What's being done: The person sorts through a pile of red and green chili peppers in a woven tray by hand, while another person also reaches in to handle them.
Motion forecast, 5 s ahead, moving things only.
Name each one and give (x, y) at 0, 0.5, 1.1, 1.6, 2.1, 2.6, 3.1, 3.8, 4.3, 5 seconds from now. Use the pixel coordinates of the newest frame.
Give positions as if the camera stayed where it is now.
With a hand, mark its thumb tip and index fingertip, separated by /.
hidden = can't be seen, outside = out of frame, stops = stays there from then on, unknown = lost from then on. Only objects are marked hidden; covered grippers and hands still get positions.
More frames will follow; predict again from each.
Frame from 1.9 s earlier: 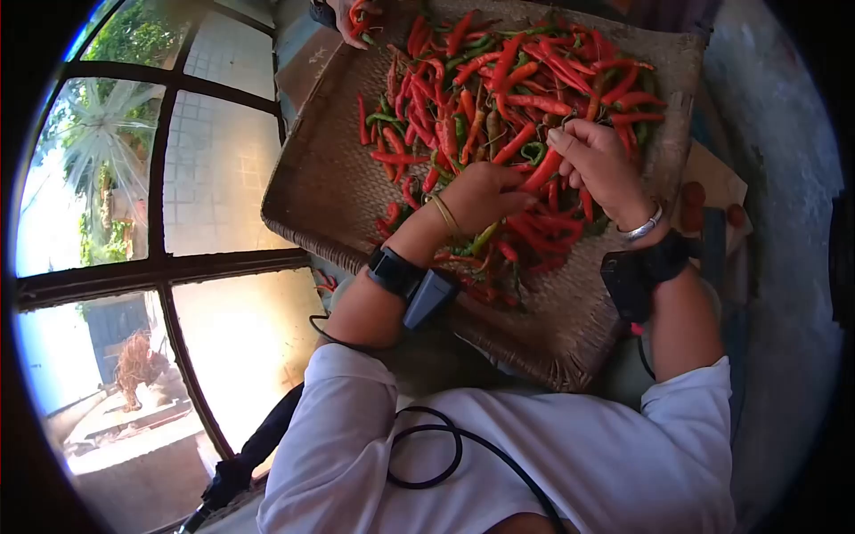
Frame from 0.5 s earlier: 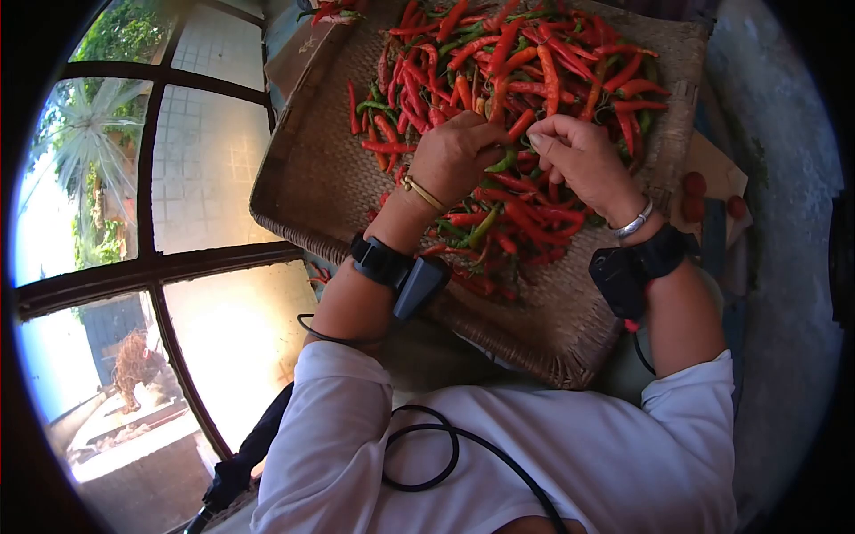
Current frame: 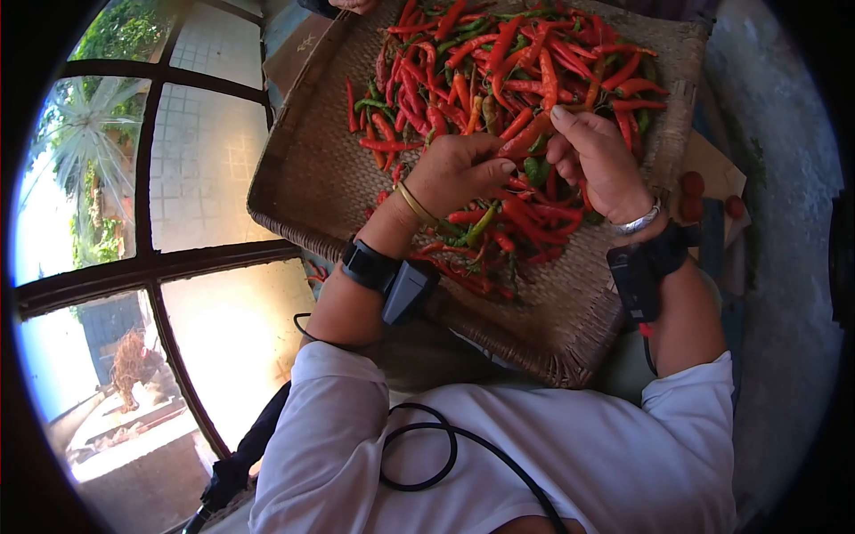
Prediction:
dark green chili pepper: (533, 170) (545, 172) (543, 141) (539, 68) stops
green chili pepper: hidden hidden hidden hidden (482, 153) (495, 138) hidden hidden hidden hidden
small yellow-orange chili pepper: hidden hidden (474, 112) (474, 112) (474, 112) (474, 112) (474, 112) (485, 107) (447, 47) (447, 47)
olive-brown chili pepper: (489, 113) (489, 113) (489, 113) (489, 113) (489, 113) (489, 113) (489, 113) (489, 113) (489, 113) (512, 149)
left hand: (508, 171)/(508, 152) (527, 194)/(537, 168) (533, 177)/(531, 171) (469, 147)/(470, 131) (465, 143)/(467, 135) (504, 147)/(508, 148) (474, 142)/(459, 130) (461, 124)/(461, 128) (472, 135)/(463, 129) (504, 184)/(505, 182)
right hand: (558, 111)/(549, 131) (542, 132)/(537, 137) (575, 108)/(559, 102) (577, 108)/(562, 108) (549, 133)/(541, 133) (507, 183)/(514, 186) (535, 145)/(532, 150) (523, 157)/(519, 161) (528, 155)/(525, 160) (516, 155)/(515, 163)

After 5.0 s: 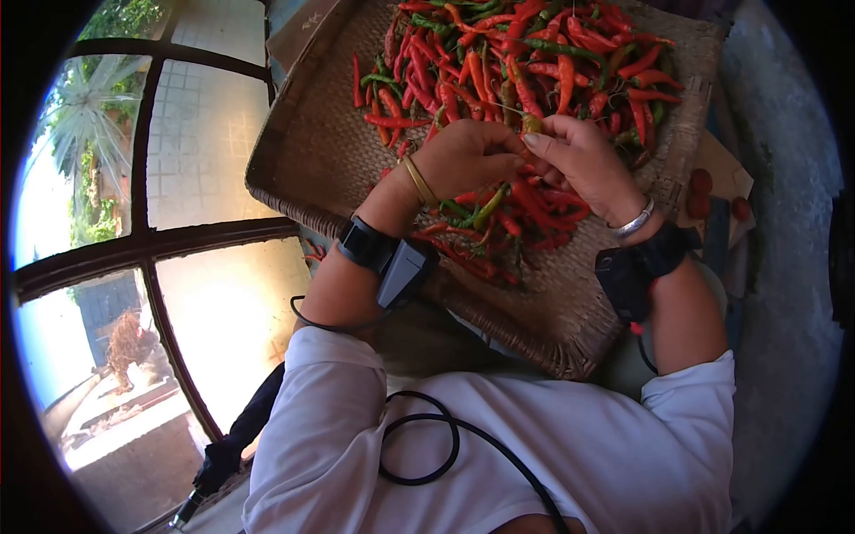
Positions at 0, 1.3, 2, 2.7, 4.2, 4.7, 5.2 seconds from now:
slender orange chili pepper: hidden hidden hidden hidden (530, 93) (520, 141) hidden
left hand: (517, 165)/(518, 163) (500, 180)/(493, 170) (534, 141)/(525, 131) (501, 115)/(493, 102) (437, 43)/(421, 24) (525, 150)/(528, 130) (476, 117)/(464, 91)
right hand: (532, 135)/(529, 144) (533, 152)/(532, 153) (523, 156)/(531, 158) (563, 104)/(552, 113) (555, 109)/(543, 118) (534, 143)/(527, 154) (595, 117)/(583, 122)

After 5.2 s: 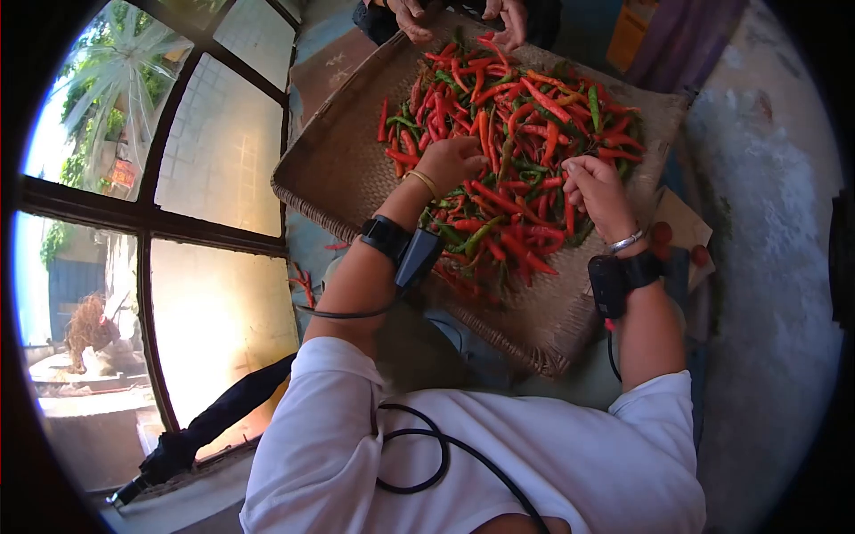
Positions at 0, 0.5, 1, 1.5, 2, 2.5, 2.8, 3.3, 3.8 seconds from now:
yellow-green chili pepper: (478, 235) (486, 229) (495, 223) (504, 216) (501, 215) hidden hidden hidden hidden
thick red chili pepper: hidden hidden hidden (521, 220) (532, 214) (540, 195) (535, 208) hidden hidden
left hand: (484, 158)/(476, 140) (486, 239)/(475, 227) (485, 250)/(491, 238) (497, 229)/(500, 225) (495, 226)/(494, 232) (520, 172)/(522, 173) (530, 230)/(522, 240) (504, 169)/(495, 158) (508, 231)/(502, 222)
right hand: (571, 162)/(563, 167) (529, 250)/(527, 250) (521, 285)/(526, 276) (510, 248)/(521, 238) (528, 221)/(535, 220) (533, 199)/(533, 200) (544, 188)/(542, 193) (566, 178)/(556, 181) (549, 187)/(548, 184)

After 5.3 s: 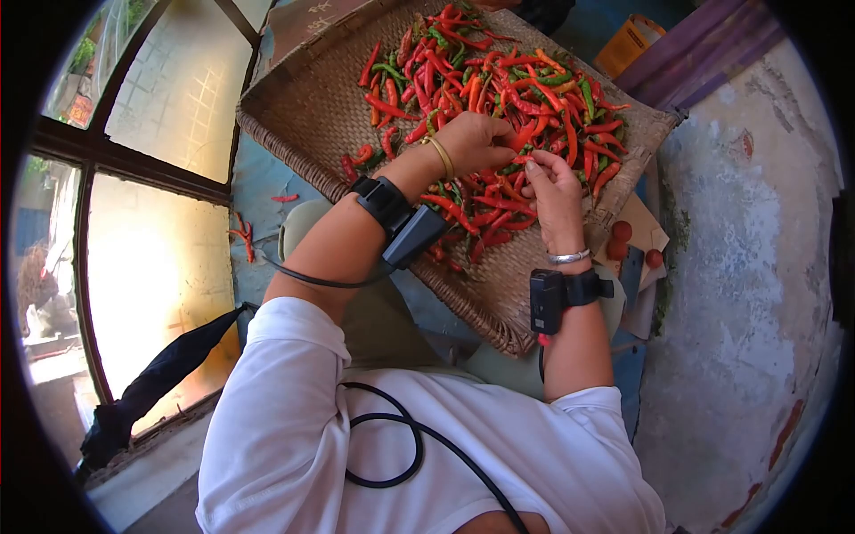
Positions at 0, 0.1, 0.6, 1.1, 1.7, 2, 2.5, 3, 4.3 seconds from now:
large red chili pepper: (524, 136) (530, 146) (528, 115) hidden hidden hidden hidden hidden hidden
long orange chili pepper: hidden hidden (506, 183) (506, 183) (499, 187) (515, 162) (515, 153) (508, 159) hidden
left hand: (510, 156)/(509, 148) (512, 170)/(511, 159) (499, 145)/(489, 148) (475, 174)/(484, 167) (469, 183)/(472, 175) (482, 175)/(479, 169) (490, 78)/(487, 63) (482, 166)/(474, 166) (486, 116)/(479, 125)
right hand: (532, 160)/(530, 154) (528, 158)/(526, 153) (558, 153)/(545, 155) (547, 158)/(535, 157) (505, 211)/(516, 204) (515, 182)/(522, 187) (538, 166)/(529, 178) (567, 158)/(551, 161) (561, 159)/(550, 157)

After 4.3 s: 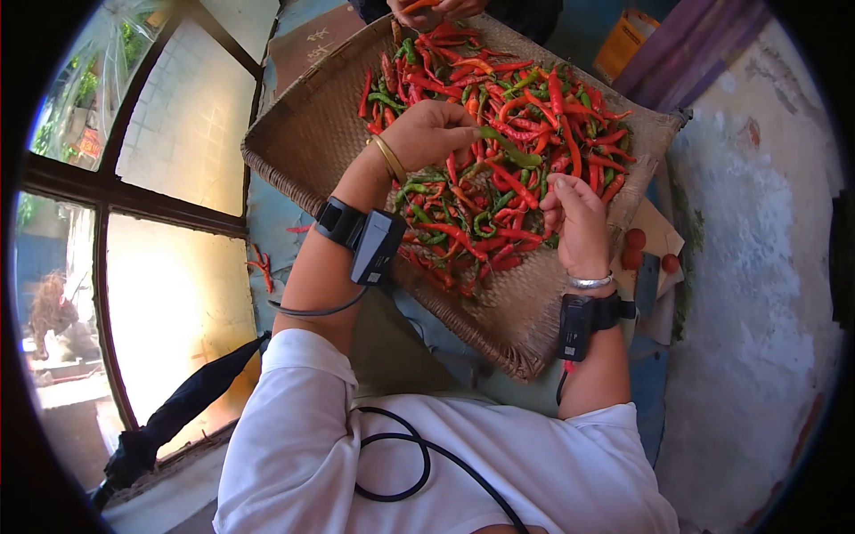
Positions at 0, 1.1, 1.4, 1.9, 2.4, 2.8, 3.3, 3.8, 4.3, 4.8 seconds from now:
long light green chili pepper: (509, 147) (457, 88) (457, 88) (457, 88) (457, 88) (457, 88) (457, 88) hidden hidden hidden
left hand: (480, 146)/(475, 154) (469, 198)/(467, 195) (483, 171)/(479, 171) (491, 232)/(493, 217) (490, 247)/(488, 243) (499, 209)/(492, 203) (497, 192)/(500, 184) (480, 106)/(482, 118) (484, 259)/(502, 248) (502, 226)/(509, 223)
right hand: (562, 181)/(551, 179) (552, 180)/(540, 181) (536, 187)/(523, 190) (537, 189)/(527, 190) (509, 187)/(501, 185) (507, 168)/(502, 168) (519, 172)/(517, 169) (563, 150)/(555, 142) (549, 165)/(541, 159) (555, 172)/(551, 166)

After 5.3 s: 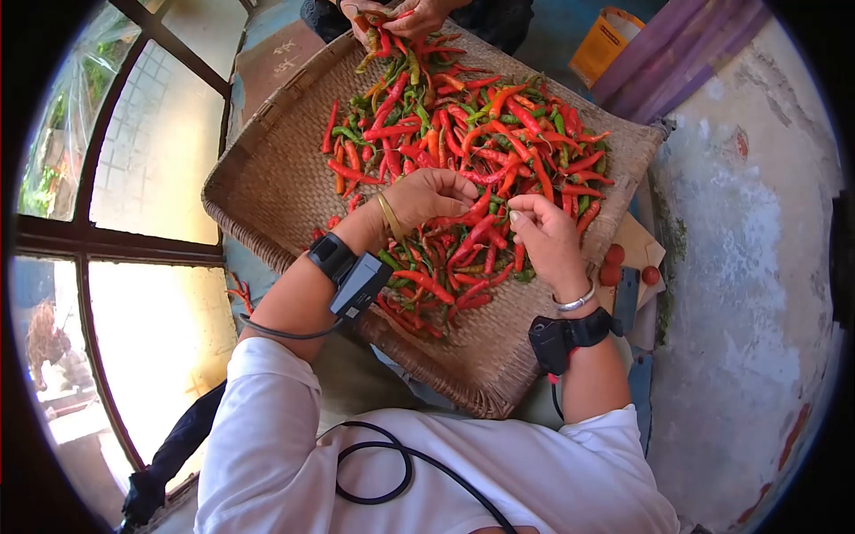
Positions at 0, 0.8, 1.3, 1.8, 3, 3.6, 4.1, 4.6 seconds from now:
curved red chili pepper: (462, 216) (440, 116) hidden hidden hidden hidden hidden hidden
left hand: (465, 208)/(472, 197) (444, 136)/(448, 141) (476, 215)/(480, 204) (495, 239)/(489, 226) (483, 240)/(481, 218) (503, 239)/(497, 240) (473, 205)/(460, 206) (473, 230)/(463, 222)
right hand: (514, 213)/(512, 206) (518, 199)/(508, 199) (521, 209)/(513, 208) (500, 214)/(503, 226) (526, 200)/(518, 205) (511, 209)/(509, 203) (545, 195)/(536, 190) (516, 207)/(512, 207)

